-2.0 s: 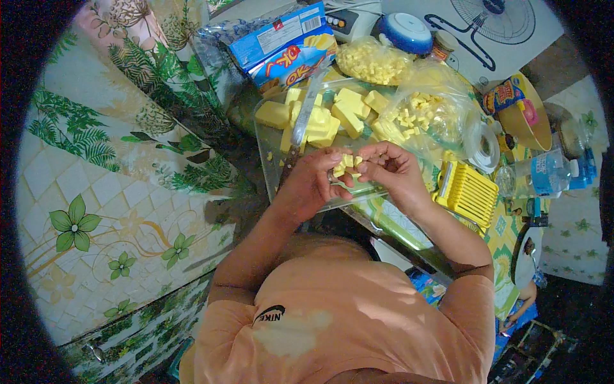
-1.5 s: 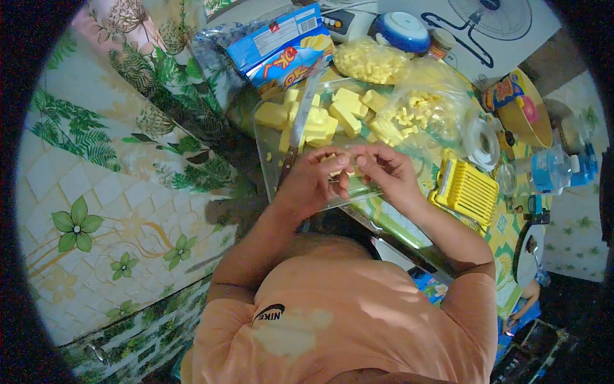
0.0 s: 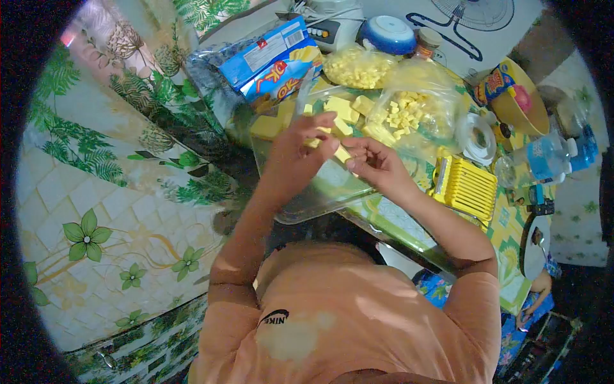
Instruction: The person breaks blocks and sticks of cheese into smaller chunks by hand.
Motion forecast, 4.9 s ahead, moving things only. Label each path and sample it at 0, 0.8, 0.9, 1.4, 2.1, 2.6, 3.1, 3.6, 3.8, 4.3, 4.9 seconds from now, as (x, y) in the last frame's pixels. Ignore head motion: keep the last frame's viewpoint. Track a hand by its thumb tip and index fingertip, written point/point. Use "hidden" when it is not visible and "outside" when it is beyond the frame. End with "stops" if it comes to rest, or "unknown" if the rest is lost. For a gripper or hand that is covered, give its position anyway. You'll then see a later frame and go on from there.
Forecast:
yellow cheese stick: (340, 152) (339, 158) (339, 158) (337, 159) (335, 159) (337, 162) (336, 163) (338, 164) (338, 165) (339, 165) (348, 151)
left hand: (335, 145)/(332, 116) (337, 169)/(340, 158) (337, 167)/(340, 159) (343, 178)/(345, 157) (341, 182)/(344, 151) (342, 186)/(347, 153) (338, 177)/(339, 148) (336, 176)/(342, 154) (337, 176)/(343, 156) (332, 168)/(335, 146) (332, 172)/(331, 149)
right hand: (351, 164)/(346, 146) (345, 175)/(342, 149) (345, 175)/(341, 149) (348, 170)/(343, 144) (347, 181)/(340, 141) (350, 185)/(338, 142) (346, 178)/(338, 145) (349, 169)/(340, 144) (348, 166)/(341, 149) (350, 164)/(341, 147) (354, 156)/(346, 147)

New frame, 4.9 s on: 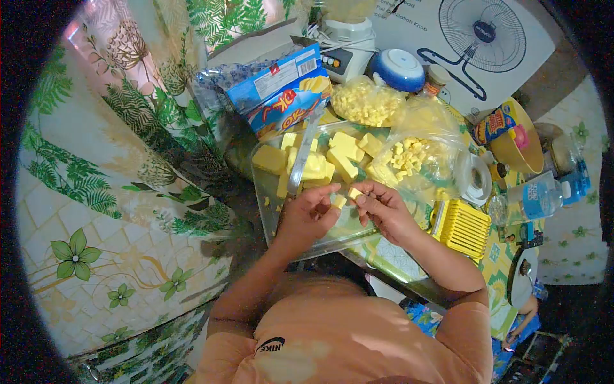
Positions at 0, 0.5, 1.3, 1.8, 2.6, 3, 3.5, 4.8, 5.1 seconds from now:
yellow cheese stick: (354, 195) (357, 205) (354, 202) (358, 204) (358, 206) (358, 205) (359, 204) (357, 208) (355, 209)
left hand: (337, 214)/(337, 190) (342, 214)/(337, 202) (335, 210)/(331, 202) (328, 210)/(327, 202) (346, 212)/(345, 202) (339, 208)/(344, 201) (332, 202)/(335, 202) (339, 208)/(338, 207) (343, 214)/(341, 207)
right hand: (360, 201)/(352, 190) (354, 214)/(350, 202) (358, 210)/(353, 194) (358, 211)/(354, 197) (357, 214)/(352, 200) (357, 213)/(352, 200) (359, 211)/(352, 196) (358, 213)/(352, 200) (356, 216)/(350, 203)

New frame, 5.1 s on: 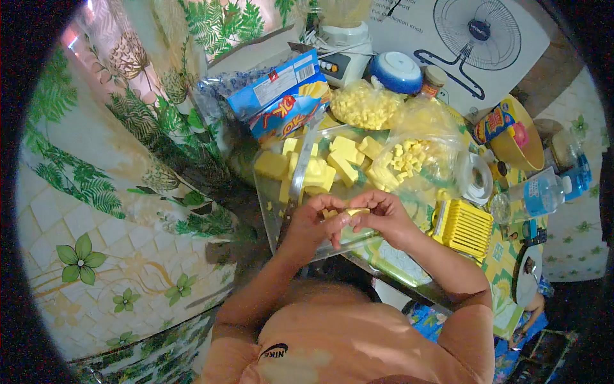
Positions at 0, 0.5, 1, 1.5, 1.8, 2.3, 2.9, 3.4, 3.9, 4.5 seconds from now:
left hand: (344, 217)/(342, 210) (342, 215)/(345, 211) (330, 205)/(341, 206) (346, 219)/(342, 213) (345, 217)/(346, 212) (332, 209)/(341, 205) (333, 205)/(340, 209) (343, 215)/(344, 208) stops

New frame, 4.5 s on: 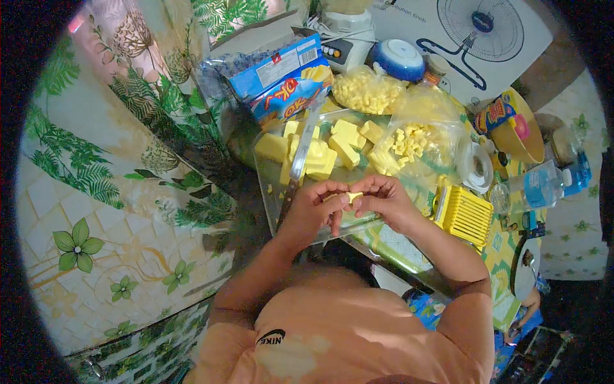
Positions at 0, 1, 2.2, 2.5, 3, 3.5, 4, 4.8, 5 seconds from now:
handful of small cheese chunks: (330, 199) (334, 195) (336, 194) (332, 195) (328, 198) (336, 195) (324, 180) (420, 143) (415, 146)
left hand: (346, 197)/(349, 195) (336, 188)/(347, 184) (338, 192)/(347, 186) (329, 194)/(342, 183) (331, 192)/(341, 181) (334, 202)/(346, 186) (331, 183)/(340, 173) (408, 148)/(427, 132) (402, 149)/(421, 134)
right hand: (358, 204)/(352, 193) (365, 193)/(355, 181) (364, 193)/(355, 184) (360, 192)/(356, 177) (360, 193)/(355, 180) (355, 198)/(356, 183) (353, 200)/(350, 190) (347, 221)/(340, 208) (348, 223)/(340, 211)

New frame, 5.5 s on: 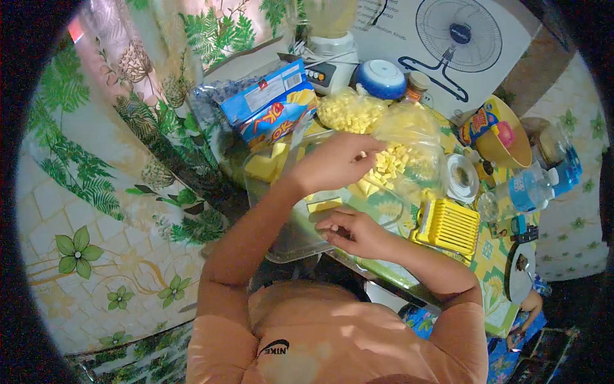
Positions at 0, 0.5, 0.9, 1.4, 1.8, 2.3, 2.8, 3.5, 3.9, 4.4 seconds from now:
yellow cheese stick: (325, 204) (325, 204) (331, 212) (333, 208) (333, 201) (338, 208) (342, 207) stops
left hand: (373, 162)/(380, 150) (311, 221)/(319, 202) (315, 220)/(315, 212) (319, 220)/(321, 201) (319, 216)/(320, 201) (326, 218)/(324, 208) (326, 219)/(323, 209) (324, 215)/(325, 214) (322, 212)/(324, 215) (323, 210)/(325, 207)
right hand: (330, 237)/(322, 226) (337, 220)/(334, 201) (340, 222)/(334, 204) (339, 213)/(336, 199) (344, 202)/(342, 194) (335, 216)/(331, 202) (338, 216)/(336, 204) (339, 215)/(335, 205) (339, 214)/(335, 203) (338, 213)/(337, 200)

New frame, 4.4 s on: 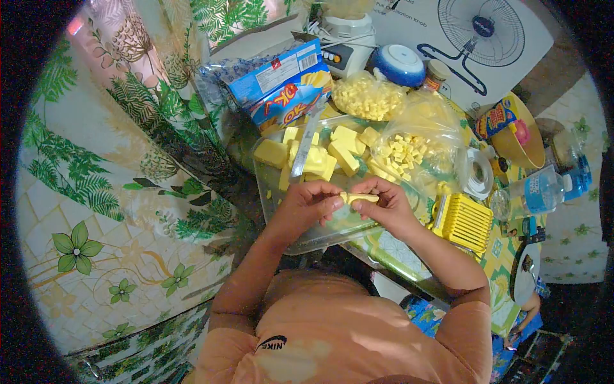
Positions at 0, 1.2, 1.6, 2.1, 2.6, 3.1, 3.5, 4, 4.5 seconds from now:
left hand: (340, 202)/(341, 198) (343, 202)/(347, 198) (333, 191)/(340, 195) (346, 207)/(340, 208) (342, 203)/(344, 201) (335, 195)/(341, 197) (337, 199)/(341, 203) (338, 198)/(340, 202) (344, 205)/(342, 200)

